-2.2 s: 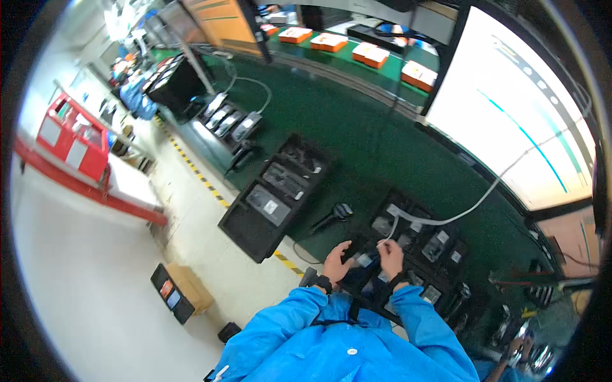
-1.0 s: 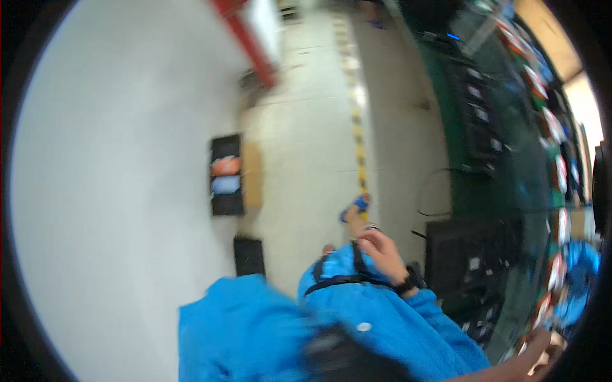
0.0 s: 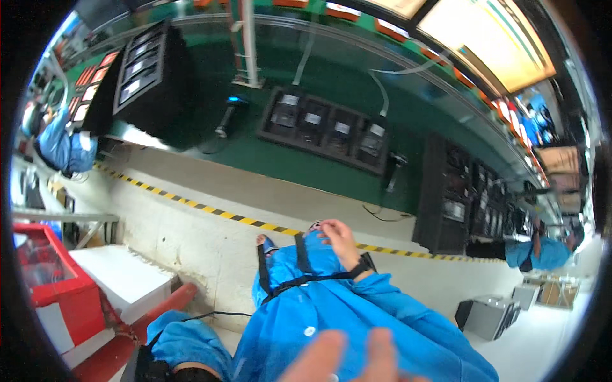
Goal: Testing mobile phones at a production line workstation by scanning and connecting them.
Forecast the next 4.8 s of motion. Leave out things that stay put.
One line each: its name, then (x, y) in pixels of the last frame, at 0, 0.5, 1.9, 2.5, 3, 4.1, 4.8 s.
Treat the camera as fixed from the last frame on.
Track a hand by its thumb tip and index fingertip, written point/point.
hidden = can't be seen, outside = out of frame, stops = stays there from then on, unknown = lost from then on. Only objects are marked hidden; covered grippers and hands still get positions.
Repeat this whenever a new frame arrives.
black and blue barcode scanner: (229, 114) (229, 114) (229, 114) (229, 114) (229, 114) (269, 149) (270, 148)
dark phone with white label: (285, 111) (285, 111) (287, 114) (298, 123) (285, 120) stops
white USB cable: (304, 55) (304, 55) (304, 55) (357, 32) (353, 49) (270, 33) (316, 47)
left hand: outside (240, 243)/(253, 206) (285, 139)/(280, 124) (291, 142)/(289, 129) (277, 140)/(277, 131) (270, 163)/(262, 162) (274, 164)/(266, 164)
right hand: (326, 224)/(322, 223) (320, 166)/(317, 164) (326, 173)/(328, 173) (317, 119)/(318, 118) (336, 132)/(321, 140) (305, 154)/(316, 152) (312, 159)/(319, 153)

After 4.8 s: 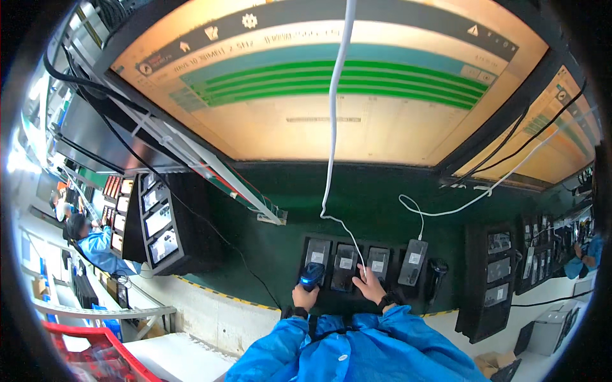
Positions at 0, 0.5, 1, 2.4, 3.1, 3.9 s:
black and blue barcode scanner: (310, 279) (312, 279) (312, 280) (336, 280) (272, 261) (269, 263)
white USB cable: (332, 153) (327, 177) (340, 170) (305, 153) (312, 130) (286, 158)
left hand: (316, 287)/(309, 286) (318, 289)/(313, 286) (318, 290)/(310, 280) (341, 289)/(333, 288) (279, 271)/(269, 260) (347, 277)/(346, 267)
right hand: (352, 280)/(359, 268) (353, 280)/(359, 266) (354, 278)/(359, 265) (358, 277)/(359, 269) (342, 266)/(352, 263) (355, 264)/(353, 262)

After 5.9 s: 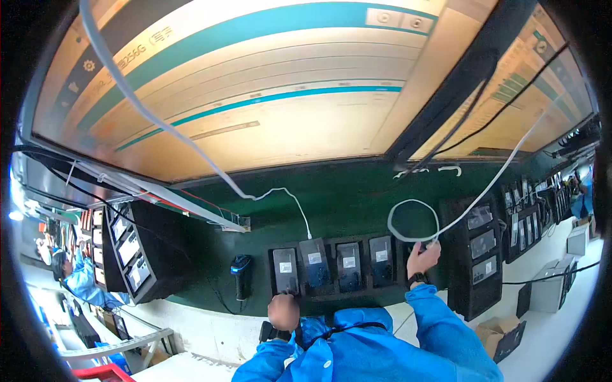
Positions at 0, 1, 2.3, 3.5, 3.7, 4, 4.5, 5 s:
black barcode scanner: (422, 250) (376, 274) (418, 256) stops
dark phone with white label: (349, 266) (349, 266) (362, 267) (353, 243) stops
white USB cable: (473, 203) (452, 198) (451, 176) (413, 168) stops
left hand: (295, 305)/(292, 297) (292, 300)/(289, 292) (349, 271)/(347, 259) (282, 292)/(265, 290) (287, 279)/(273, 276) (287, 291)/(280, 286) (226, 319)/(225, 315) (155, 293)/(161, 286)
right hand: (418, 243)/(429, 240) (379, 267)/(380, 272) (387, 247)/(383, 245) (394, 276)/(410, 272) (397, 261)/(408, 256) (393, 273)/(397, 269) (311, 285)/(311, 280) (211, 268)/(215, 264)

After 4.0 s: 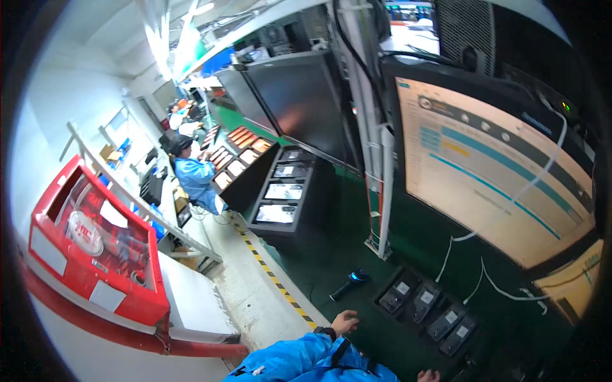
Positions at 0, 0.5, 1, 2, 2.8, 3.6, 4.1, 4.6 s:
black foam tray of four phones: (285, 189) (285, 189) (285, 189) (271, 225) (248, 246) (294, 320) (383, 362) (406, 345)
left hand: (357, 320)/(355, 313) (294, 300)/(295, 297) (261, 236)/(268, 235) (252, 281)/(258, 274) (219, 288)/(231, 284) (232, 290)/(248, 285) (339, 322)/(349, 309) (356, 307)/(358, 294)
right hand: (431, 369)/(435, 369) (383, 330)/(385, 326) (333, 260)/(334, 259) (283, 289)/(302, 284) (290, 216)/(299, 215) (373, 367)/(378, 357) outside (445, 375)/(445, 373)

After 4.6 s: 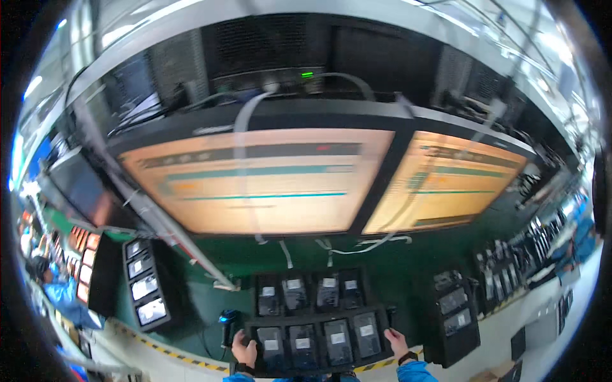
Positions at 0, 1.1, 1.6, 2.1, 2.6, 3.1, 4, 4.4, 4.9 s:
black barcode scanner with white label: hidden (514, 260) (514, 260) (514, 260) (514, 260) (513, 261) (511, 264) (521, 274) (516, 283)
black foam tray of four phones: (319, 342) (336, 343) stops
black foam tray of four phones: hidden (495, 255) (495, 255) (495, 255) (495, 255) (490, 258) (501, 220) stops
dark phone with white label: hidden (502, 252) (502, 252) (498, 251) (499, 253) (507, 219) stops
left hand: (253, 341)/(245, 330) (486, 361)/(487, 365) (494, 310)/(496, 309) (491, 308)/(492, 308) (487, 324)/(489, 324) (484, 323)/(485, 323) (488, 312)/(489, 313) (491, 312)/(491, 311) (495, 302)/(495, 301)
right hand: (386, 332)/(386, 330) outside (506, 308)/(501, 311) (486, 247)/(486, 242) (485, 244)/(483, 242) (496, 250)/(498, 249) (508, 270)/(508, 268) (517, 281)/(517, 277) (513, 289)/(513, 284)

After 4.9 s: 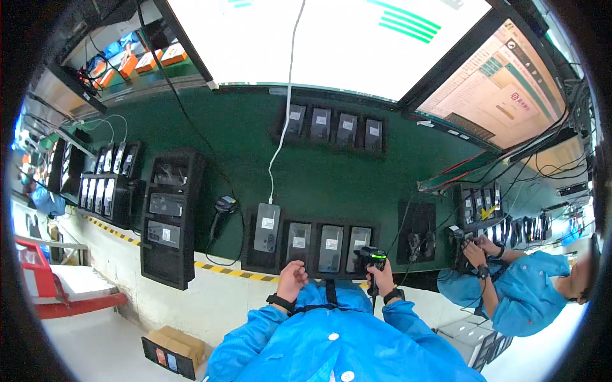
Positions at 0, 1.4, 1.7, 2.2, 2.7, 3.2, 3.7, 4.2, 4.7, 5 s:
black barcode scanner with white label: (221, 213) (221, 213) (221, 213) (221, 213) (221, 213) (221, 213) (224, 217) (282, 262) (282, 259) (233, 225)
black barcode scanner with white label: (372, 263) (395, 230) stops
dark phone with white label: (267, 227) (267, 227) (267, 227) (267, 227) (272, 226) (270, 244) (261, 243) stops
dark phone with white label: (359, 245) (362, 258) (364, 261) (359, 241) stops
white USB cable: (289, 100) (289, 100) (289, 100) (289, 100) (289, 100) (306, 130) (316, 120) (334, 121) (338, 111) (332, 87)
left hand: (297, 265)/(301, 264) (357, 261)/(357, 252) (360, 264)/(360, 255) (320, 252)/(312, 238) (274, 234)/(267, 226) (271, 248)/(266, 237) (228, 228)/(218, 221) (285, 273)/(279, 267) (286, 270)/(280, 263) (240, 235)/(232, 230)
right hand: (369, 270)/(375, 261) (370, 251)/(369, 247) (372, 258)/(373, 253) (366, 219)/(370, 211) (310, 240)/(310, 234) (316, 227)/(313, 231) (286, 259)/(293, 244) (311, 243)/(310, 240) (310, 238)/(307, 238) (296, 242)/(309, 240)

